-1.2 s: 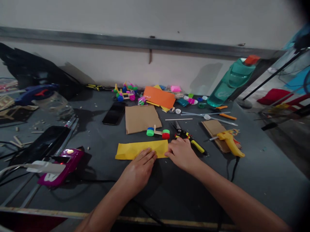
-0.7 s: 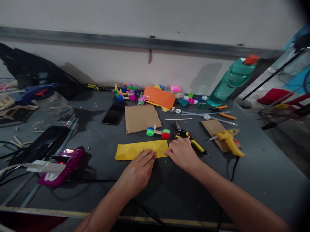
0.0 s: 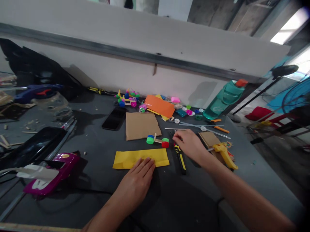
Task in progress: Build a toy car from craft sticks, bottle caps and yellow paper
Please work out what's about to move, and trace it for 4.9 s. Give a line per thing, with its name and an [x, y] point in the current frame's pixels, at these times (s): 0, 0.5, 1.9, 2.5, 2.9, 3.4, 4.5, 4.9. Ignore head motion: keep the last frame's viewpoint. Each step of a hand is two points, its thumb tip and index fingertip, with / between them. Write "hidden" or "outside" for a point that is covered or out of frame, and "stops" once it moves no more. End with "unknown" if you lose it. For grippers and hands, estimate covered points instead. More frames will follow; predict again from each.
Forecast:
thin white stick: [175, 129] [175, 129] [175, 129] [175, 129] [175, 129] [175, 129] [159, 152] [166, 155]
yellow and black pliers: [178, 151] [178, 151] [178, 151] [178, 151] [178, 151] [178, 151] [178, 151] [182, 143]
left hand: [152, 177]/[158, 166] [148, 176]/[158, 165] [148, 176]/[159, 165] [147, 175]/[160, 165] [149, 177]/[161, 165] [157, 178]/[162, 165] stops
right hand: [174, 138]/[174, 141] [176, 118]/[173, 119] [166, 163]/[164, 165] [164, 165]/[165, 168] [164, 164]/[165, 168] [163, 165]/[165, 168] [170, 159]/[166, 159] [178, 163]/[174, 163]

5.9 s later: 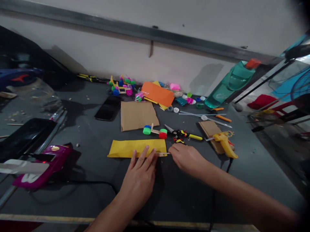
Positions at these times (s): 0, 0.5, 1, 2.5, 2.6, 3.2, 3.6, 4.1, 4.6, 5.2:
thin white stick: [163, 153] [163, 154] [160, 154] [157, 154] [157, 154] [157, 153] [159, 151] [156, 149] [191, 117] [191, 117]
left hand: [153, 168]/[160, 155] [154, 168]/[160, 155] [155, 169]/[160, 155] [148, 168]/[157, 156] [147, 168]/[157, 156] [147, 168]/[156, 155] [143, 167]/[150, 155] [143, 167]/[150, 155] [139, 159]/[146, 147] [127, 161]/[126, 164]
right hand: [174, 155]/[172, 156] [175, 156]/[173, 157] [163, 155]/[164, 157] [160, 156]/[162, 159] [161, 156]/[162, 159] [159, 153]/[160, 154] [164, 149]/[163, 150] [157, 142]/[161, 144] [168, 136]/[169, 129] [158, 156]/[159, 157]

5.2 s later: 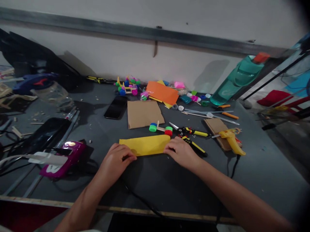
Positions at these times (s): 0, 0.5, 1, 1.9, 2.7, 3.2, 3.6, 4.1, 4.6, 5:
left hand: [135, 156]/[134, 158] [136, 153]/[129, 157] [135, 151]/[128, 157] [141, 157]/[148, 150] [160, 169]/[158, 151] [159, 168]/[158, 151] [157, 168]/[158, 151] [158, 168]/[158, 151] [152, 169]/[147, 148] [120, 154]/[121, 152]
right hand: [164, 151]/[165, 153] [163, 150]/[168, 151] [164, 149]/[170, 151] [163, 149]/[169, 151] [164, 148]/[171, 150] [171, 152]/[171, 152] [165, 164]/[164, 152] [166, 159]/[168, 152] [162, 165]/[162, 150] [163, 165]/[163, 150]

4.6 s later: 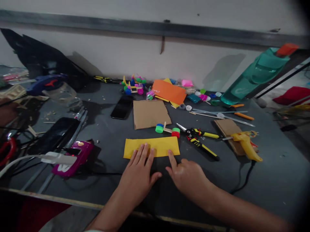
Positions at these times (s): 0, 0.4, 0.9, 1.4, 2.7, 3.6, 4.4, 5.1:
left hand: [158, 171]/[154, 149] [127, 156]/[127, 153] [127, 155]/[127, 157] [128, 158]/[127, 160] [163, 188]/[153, 161] [129, 163]/[128, 165] [130, 160]/[129, 166] [131, 165]/[140, 162]
right hand: [169, 168]/[169, 152] [170, 168]/[170, 152] [172, 169]/[171, 154] [173, 168]/[171, 153] stops

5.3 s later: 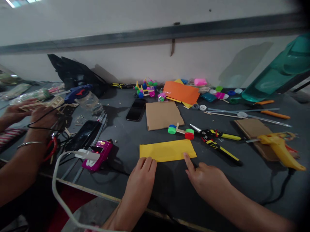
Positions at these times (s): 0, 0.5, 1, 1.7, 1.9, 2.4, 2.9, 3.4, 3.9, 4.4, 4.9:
left hand: [152, 169]/[157, 166] [170, 181]/[165, 160] [166, 178]/[161, 161] [147, 176]/[140, 162] [141, 174]/[135, 162] [178, 177]/[175, 158] [175, 176]/[174, 158] [182, 170]/[182, 156] [169, 172]/[169, 157] [146, 171]/[143, 157] [146, 173]/[144, 158]
right hand: [190, 171]/[185, 155] [190, 171]/[185, 155] [190, 171]/[185, 155] [190, 171]/[185, 155] [190, 171]/[185, 155] [185, 171]/[182, 155] [191, 171]/[192, 156] [194, 168]/[195, 156] [190, 169]/[189, 156] [192, 168]/[194, 156] [192, 169]/[192, 155]

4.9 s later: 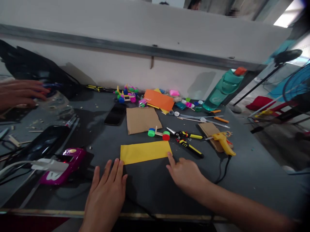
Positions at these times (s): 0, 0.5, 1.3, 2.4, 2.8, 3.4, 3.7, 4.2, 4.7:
yellow paper strip: [146, 152] [145, 150] [147, 149] [149, 148] [149, 148] [149, 148] [149, 148] [145, 149] [153, 152]
left hand: [124, 177]/[123, 163] [153, 170]/[154, 155] [149, 161]/[151, 154] [153, 149]/[155, 152] [156, 155]/[160, 152] [182, 177]/[179, 179] [162, 167]/[172, 157] [156, 173]/[156, 156] [157, 178]/[163, 163]
right hand: [168, 167]/[168, 155] [165, 161]/[164, 152] [177, 148]/[170, 148] [184, 147]/[169, 143] [184, 148]/[168, 144] [187, 139]/[189, 146] [177, 149]/[173, 141] [166, 166]/[162, 149] [169, 159]/[169, 147]

